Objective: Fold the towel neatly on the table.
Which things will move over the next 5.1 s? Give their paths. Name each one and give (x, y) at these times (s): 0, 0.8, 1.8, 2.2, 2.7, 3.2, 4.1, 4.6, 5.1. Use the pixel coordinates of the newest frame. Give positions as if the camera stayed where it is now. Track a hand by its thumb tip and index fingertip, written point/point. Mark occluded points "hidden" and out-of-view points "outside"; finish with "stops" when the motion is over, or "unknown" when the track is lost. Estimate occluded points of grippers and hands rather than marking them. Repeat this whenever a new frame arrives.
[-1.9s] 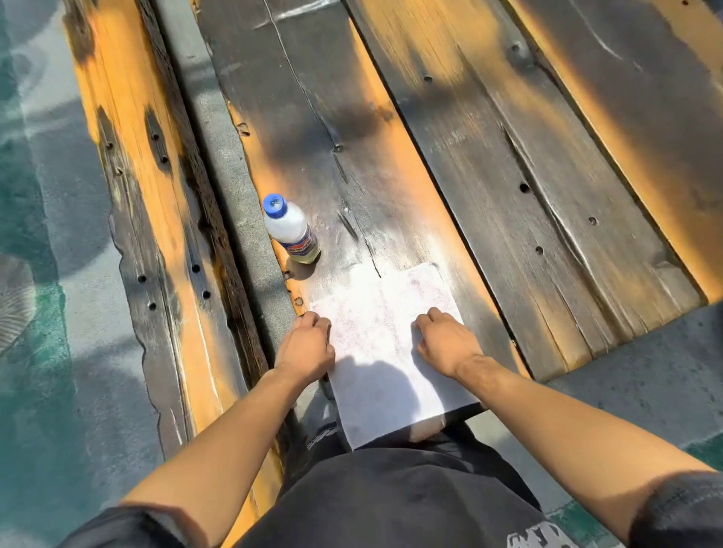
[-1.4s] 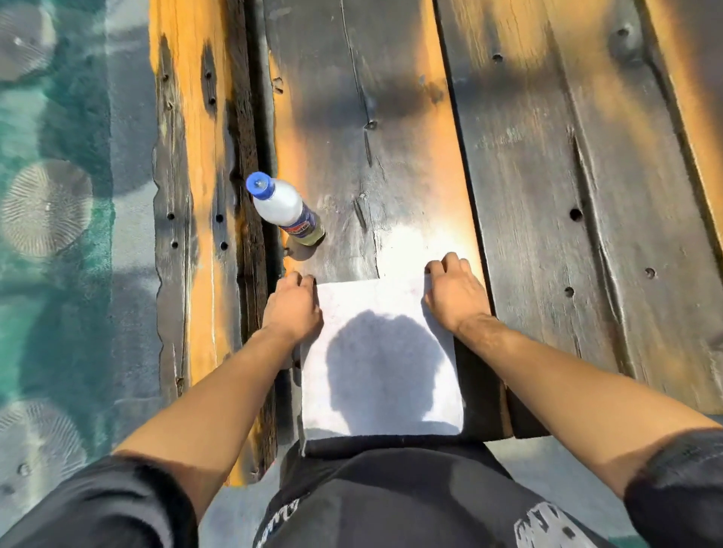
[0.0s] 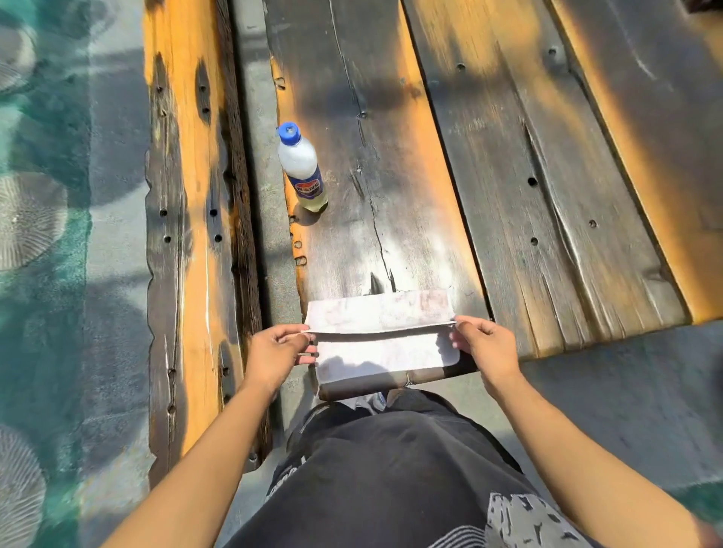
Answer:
white towel: (382, 330) (383, 338) (383, 342) (383, 343) (383, 344) (384, 338) (381, 342) (357, 336) (351, 331)
left hand: (303, 340)/(308, 335) (311, 374)/(309, 371) (317, 380)/(311, 378) (308, 350)/(301, 343) (309, 318)/(312, 317) (314, 312)/(311, 308) (411, 299)/(408, 294) (355, 301)/(348, 299) (311, 315)/(313, 317)
right hand: (459, 326)/(454, 326) (461, 358)/(464, 349) (455, 359)/(460, 358) (455, 334)/(462, 327) (450, 302)/(445, 299) (448, 292)/(448, 289) (425, 334)/(430, 312) (389, 357)/(386, 354) (346, 373)/(337, 365)

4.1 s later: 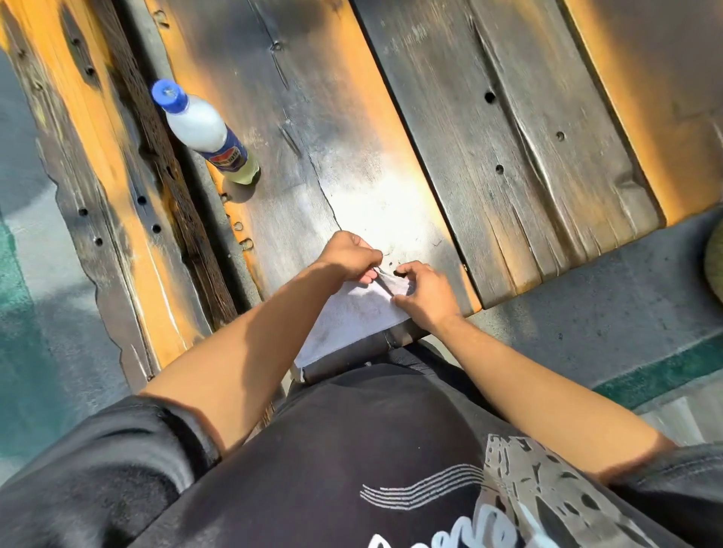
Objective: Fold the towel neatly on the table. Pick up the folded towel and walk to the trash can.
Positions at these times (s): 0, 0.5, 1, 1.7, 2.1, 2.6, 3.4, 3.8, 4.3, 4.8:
white towel: (356, 311) (323, 316) (314, 312) (316, 318) (317, 318) (308, 340) (378, 497) outside outside outside
left hand: (375, 265)/(372, 260) (315, 281)/(307, 279) (272, 304)/(274, 305) (290, 327)/(273, 328) (295, 335)/(284, 334) (290, 348)/(282, 344) (361, 516)/(379, 489) outside outside outside
right hand: (397, 298)/(399, 273) (363, 334)/(358, 332) (322, 357)/(311, 350) (349, 302)/(357, 288) (333, 309)/(347, 297) (331, 341)/(341, 344) (372, 528)/(384, 497) outside outside outside

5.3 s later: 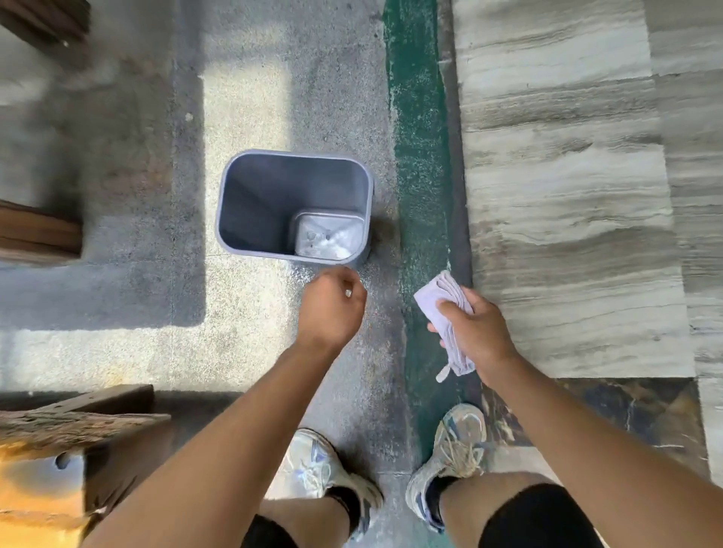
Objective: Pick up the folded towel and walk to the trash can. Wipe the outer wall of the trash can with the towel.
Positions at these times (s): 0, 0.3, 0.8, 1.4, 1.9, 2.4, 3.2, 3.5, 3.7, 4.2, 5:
white towel: (447, 319) (407, 271) (386, 228) (319, 212) (296, 214) (319, 238) (368, 293) (300, 236) (283, 235) (354, 287) (290, 227)
gray plastic trash can: (297, 210) (297, 210) (301, 221) (321, 255) (316, 255) (301, 250) (306, 257) (304, 263) (304, 265) (297, 258) (296, 269)
left hand: (357, 279)/(357, 279) (371, 249)/(353, 242) (338, 222)/(318, 234) (270, 209)/(282, 201) (259, 212)/(273, 193) (245, 224)/(254, 201) (256, 226)/(264, 213) (259, 228)/(261, 209) (258, 224)/(255, 205) (270, 233)/(251, 191) (269, 254)/(257, 207)
right hand: (435, 301)/(433, 293) (401, 259)/(395, 251) (383, 215)/(378, 205) (312, 220)/(310, 194) (287, 224)/(291, 204) (311, 247)/(316, 236) (362, 296)/(360, 289) (294, 238)/(291, 225) (278, 246)/(276, 234) (354, 308)/(347, 296) (277, 232)/(276, 218)

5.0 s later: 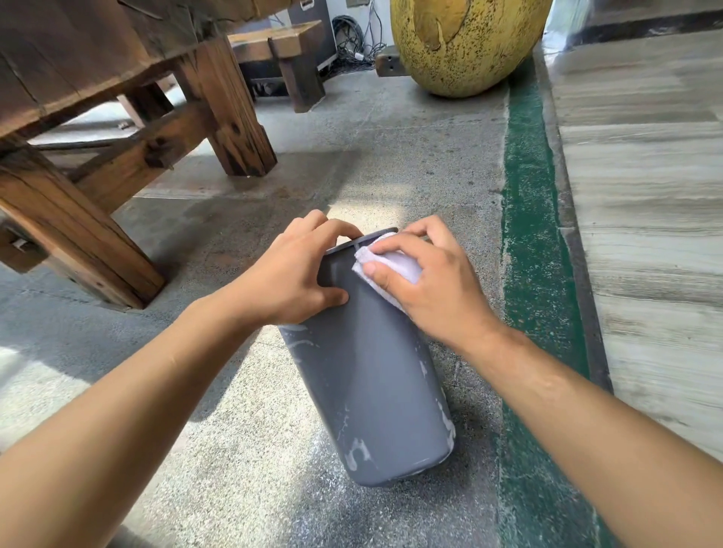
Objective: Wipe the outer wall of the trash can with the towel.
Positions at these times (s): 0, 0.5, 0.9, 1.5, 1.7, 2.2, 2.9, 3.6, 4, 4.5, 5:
white towel: (389, 269) (405, 387) (456, 469) (354, 292) (349, 316) (388, 497) (317, 320) (420, 457) (325, 310) (380, 450) (401, 406)
gray plastic trash can: (364, 356) (342, 351) (336, 359) (320, 377) (315, 380) (310, 375) (305, 376) (302, 380) (303, 386) (292, 377) (294, 379)
left hand: (347, 299)/(357, 237) (315, 294)/(324, 238) (294, 304)/(325, 231) (306, 259)/(287, 275) (300, 264)/(275, 277) (272, 286)/(282, 277) (280, 274)/(300, 278) (275, 275)/(294, 282) (284, 284)/(321, 287) (251, 282)/(287, 282) (281, 280)/(285, 288)
right hand: (370, 266)/(375, 253) (385, 400)/(395, 383) (434, 478)/(443, 463) (322, 262)/(327, 255) (324, 302)/(326, 289) (374, 500)/(376, 494) (289, 303)/(302, 301) (396, 425)/(400, 427) (300, 291)/(311, 287) (367, 437)/(374, 432) (381, 375)/(386, 378)

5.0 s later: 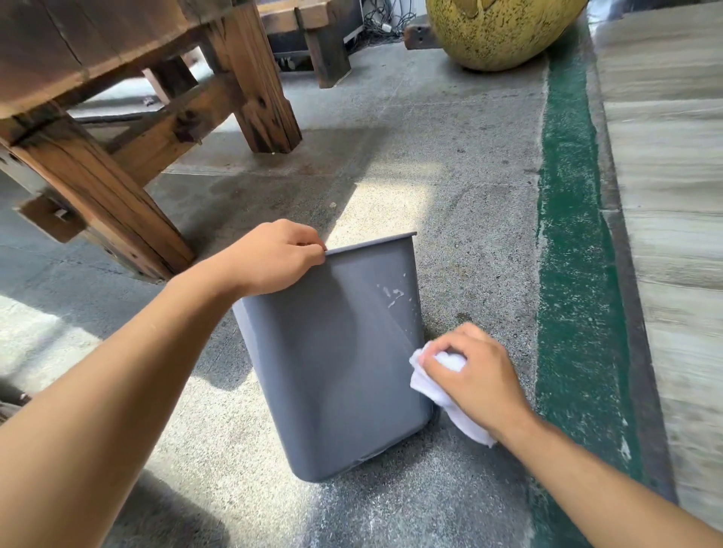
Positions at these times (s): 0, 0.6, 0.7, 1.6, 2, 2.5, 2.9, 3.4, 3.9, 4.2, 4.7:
white towel: (442, 382) (385, 340) (400, 389) (392, 332) (374, 386) (412, 454) (439, 360) (458, 274) (406, 287) (482, 365) (483, 394)
gray plastic trash can: (334, 350) (333, 354) (331, 353) (319, 367) (307, 360) (283, 353) (335, 324) (394, 317) (393, 320) (388, 316) (400, 333)
left hand: (324, 251)/(326, 260) (337, 283)/(336, 265) (331, 287)/(337, 262) (386, 277)/(359, 292) (371, 267)/(341, 284) (292, 242)/(266, 269) (315, 222)/(299, 253) (334, 223)/(342, 245) (337, 225)/(331, 257) (317, 237)/(332, 247) (328, 225)/(347, 237)
right hand: (421, 351)/(426, 354) (374, 330)/(388, 334) (389, 371)/(402, 374) (368, 302)/(382, 307) (363, 383)/(371, 386) (398, 440)/(407, 441) (418, 327)/(425, 330) (411, 223)/(426, 226) (369, 267)/(372, 259) (447, 361)/(453, 355) (438, 380)/(440, 373)

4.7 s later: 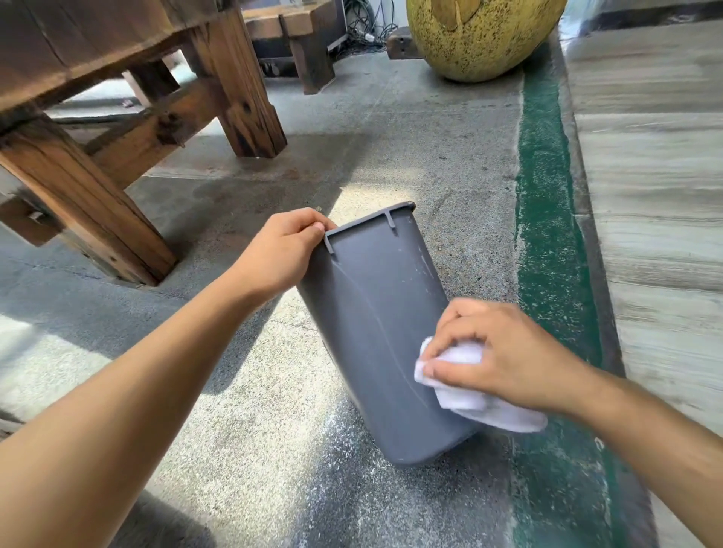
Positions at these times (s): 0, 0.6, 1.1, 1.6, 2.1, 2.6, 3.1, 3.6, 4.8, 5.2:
white towel: (465, 384) (391, 326) (482, 489) (414, 272) (451, 431) (456, 314) (415, 339) (411, 496) (376, 443) (396, 477)
gray plastic trash can: (386, 330) (394, 333) (388, 338) (391, 343) (383, 335) (379, 340) (358, 338) (341, 350) (332, 358) (333, 356)
left hand: (316, 226)/(335, 238) (325, 225)/(339, 235) (343, 224)/(355, 231) (361, 220)/(365, 231) (342, 216)/(353, 219) (332, 225)/(342, 230) (315, 208)/(306, 242) (334, 224)/(312, 249) (300, 241)/(314, 253) (332, 221)/(287, 254)
right hand: (424, 372)/(426, 366) (362, 310)/(376, 308) (456, 483)/(469, 470) (388, 246)/(394, 244) (432, 444)/(434, 440) (425, 282)/(430, 281) (383, 323)/(392, 318) (389, 499)/(383, 486) (351, 436)/(354, 428) (372, 462)/(375, 463)

